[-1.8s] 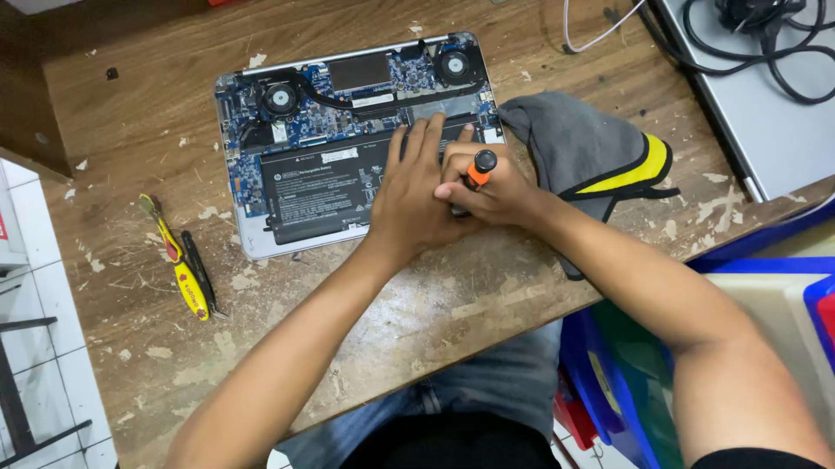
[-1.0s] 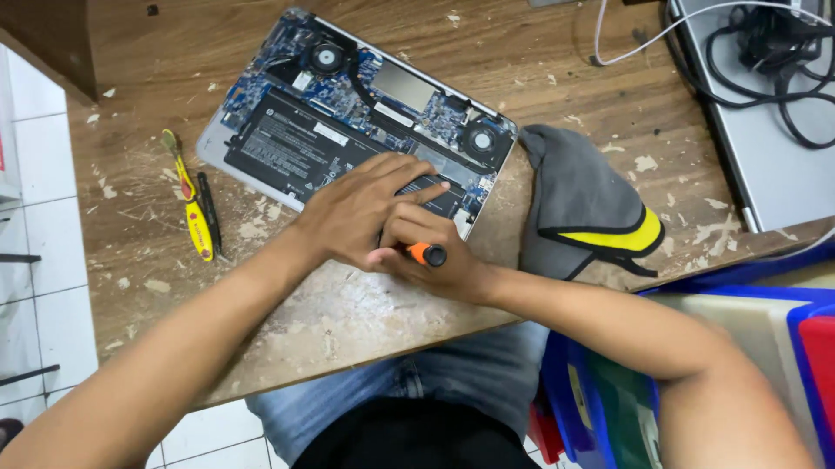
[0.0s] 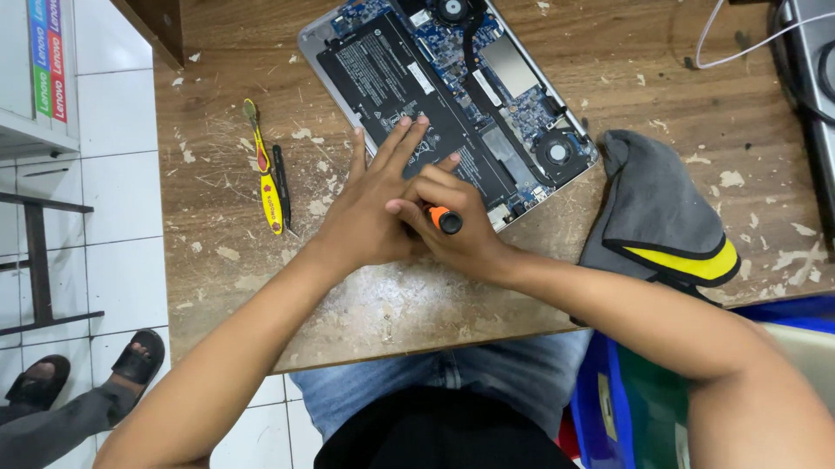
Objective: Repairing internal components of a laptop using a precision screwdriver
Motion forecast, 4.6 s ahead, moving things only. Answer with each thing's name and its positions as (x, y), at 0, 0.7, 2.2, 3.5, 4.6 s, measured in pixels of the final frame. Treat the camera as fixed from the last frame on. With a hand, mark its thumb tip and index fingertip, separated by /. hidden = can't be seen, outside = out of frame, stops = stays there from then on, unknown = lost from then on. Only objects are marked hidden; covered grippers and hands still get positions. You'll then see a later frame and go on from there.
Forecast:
open silver laptop with exposed battery and motherboard: (447, 99) (429, 94) (424, 86) stops
orange and black precision screwdriver: (437, 215) (399, 154) (369, 154) (359, 150) (358, 153)
left hand: (429, 251)/(455, 160) (385, 223)/(393, 172) (379, 166)/(369, 127) (374, 162)/(359, 122) (339, 160)/(357, 130)
right hand: (389, 200)/(409, 215) (343, 185)/(369, 164) (369, 176)/(373, 164) stops

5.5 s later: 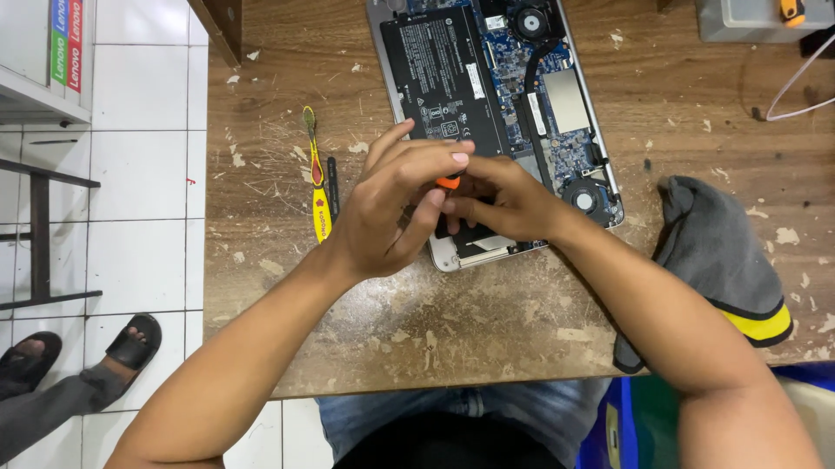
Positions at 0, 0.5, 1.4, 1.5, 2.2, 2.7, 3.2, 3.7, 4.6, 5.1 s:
left hand: (443, 194)/(468, 160) (447, 196)/(460, 169) (455, 195)/(461, 162) (458, 199)/(454, 168) (420, 206)/(468, 165) (418, 208)/(466, 162) (402, 204)/(458, 162) (408, 209)/(460, 162) (446, 203)/(462, 148) (451, 204)/(464, 150)
right hand: (444, 205)/(431, 191) (442, 212)/(431, 187) (440, 206)/(426, 186) (433, 201)/(437, 183) (449, 208)/(429, 179) (438, 213)/(438, 181) (442, 198)/(448, 182) (447, 192)/(429, 195) (435, 210)/(442, 194) (437, 199)/(445, 175)

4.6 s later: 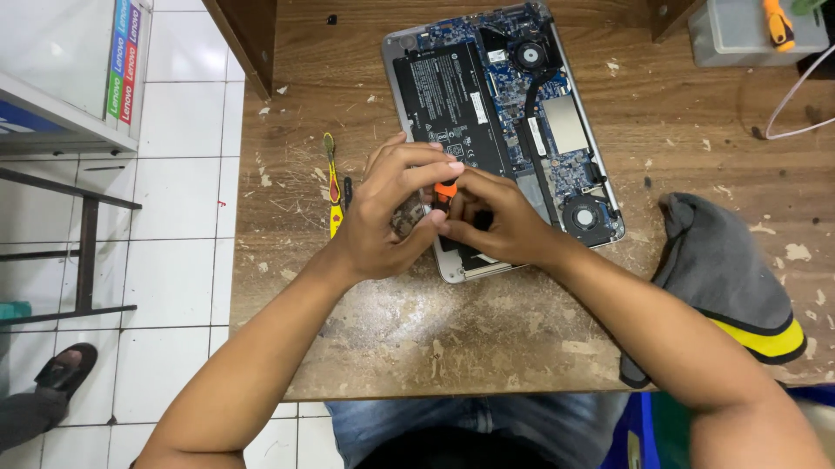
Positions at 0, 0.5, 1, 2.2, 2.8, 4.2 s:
orange and black precision screwdriver: (445, 191) (445, 191) (450, 195) (483, 166) (477, 164) (460, 177)
left hand: (444, 214)/(457, 166) (449, 216)/(460, 168) (445, 220)/(461, 175) (425, 213)/(421, 205) (418, 203)/(418, 202) (366, 200)/(371, 196)
right hand: (437, 223)/(443, 209) (439, 213)/(447, 192) (439, 213)/(451, 203) (492, 152)/(486, 142) (487, 153)/(484, 138) (459, 174)/(458, 164)

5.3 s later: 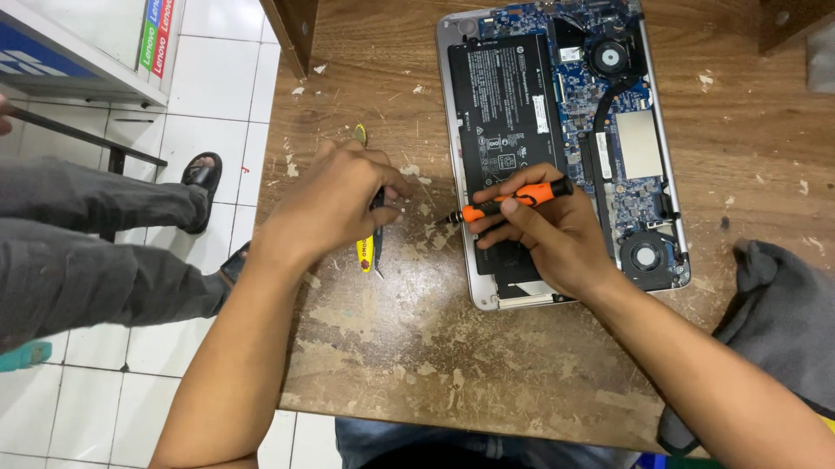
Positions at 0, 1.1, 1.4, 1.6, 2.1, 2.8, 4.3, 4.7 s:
orange and black precision screwdriver: (505, 203) (505, 204) (505, 205) (506, 203) (507, 203) (495, 204) (565, 228) (550, 223)
left hand: (393, 219)/(399, 207) (388, 212)/(397, 206) (393, 210)/(402, 204) (394, 209)/(405, 204) (396, 205)/(408, 199) (392, 208)/(399, 205) (498, 330)/(504, 195) (474, 294)/(498, 211)
right hand: (508, 200)/(502, 190) (507, 202)/(502, 192) (507, 202)/(501, 192) (506, 202)/(502, 192) (507, 203)/(502, 193) (495, 210)/(487, 198) (563, 214)/(542, 207) (561, 218)/(532, 199)

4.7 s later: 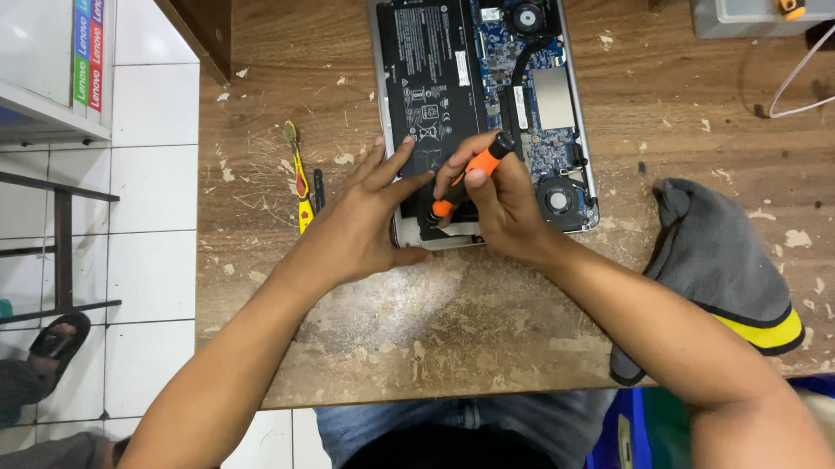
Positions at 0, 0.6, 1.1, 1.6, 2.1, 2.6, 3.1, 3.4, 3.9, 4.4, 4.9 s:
orange and black precision screwdriver: (468, 180) (510, 147) (532, 157) (519, 167) (504, 175) (500, 188) (520, 180) (514, 179) (541, 208) (509, 195) (521, 190)
left hand: (421, 264)/(431, 182) (419, 251)/(450, 231) (443, 249)/(468, 221) (465, 227)/(466, 223) (467, 236)/(464, 225) (485, 232)/(481, 192) (542, 188)/(538, 168) (529, 181)/(537, 166) (542, 230)/(552, 221) (531, 210)/(521, 193) (539, 212)/(549, 181)
right hand: (474, 172)/(451, 162) (496, 159)/(500, 139) (508, 177)/(516, 142) (491, 189)/(498, 149) (480, 198)/(487, 161) (481, 213)/(479, 194) (490, 210)/(491, 209) (483, 209)/(512, 198) (485, 213)/(509, 212) (483, 207)/(519, 208) (500, 202)/(488, 209)

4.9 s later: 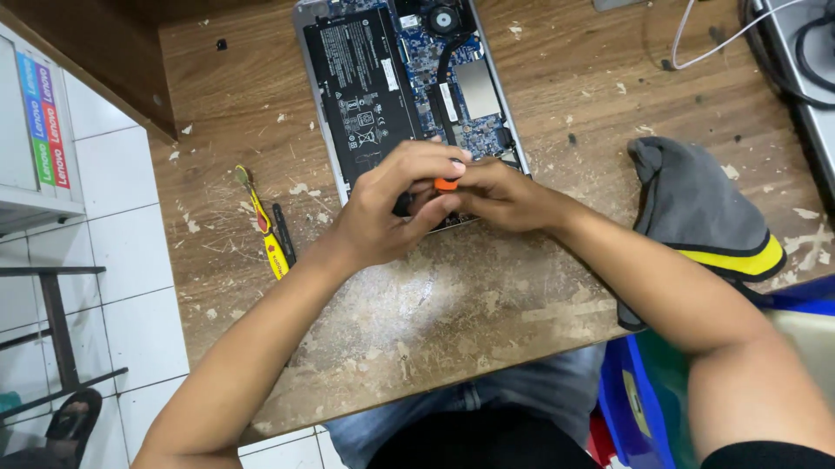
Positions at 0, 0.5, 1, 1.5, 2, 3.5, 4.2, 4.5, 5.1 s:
orange and black precision screwdriver: (446, 184) (442, 198) (442, 203) (445, 192) (437, 193) (444, 192) (446, 188) (442, 189) (436, 191)
left hand: (462, 200)/(464, 172) (458, 202)/(451, 184) (458, 209)/(458, 187) (441, 204)/(453, 175) (439, 207)/(450, 175) (459, 219)/(461, 172) (431, 209)/(460, 172) (429, 199)/(455, 169) (433, 204)/(451, 174)
right hand: (433, 198)/(425, 206) (436, 210)/(445, 202) (431, 208)/(443, 203) (441, 217)/(424, 198) (434, 209)/(427, 204) (448, 208)/(434, 201) (432, 210)/(436, 185) (444, 208)/(429, 196) (433, 212)/(428, 199)

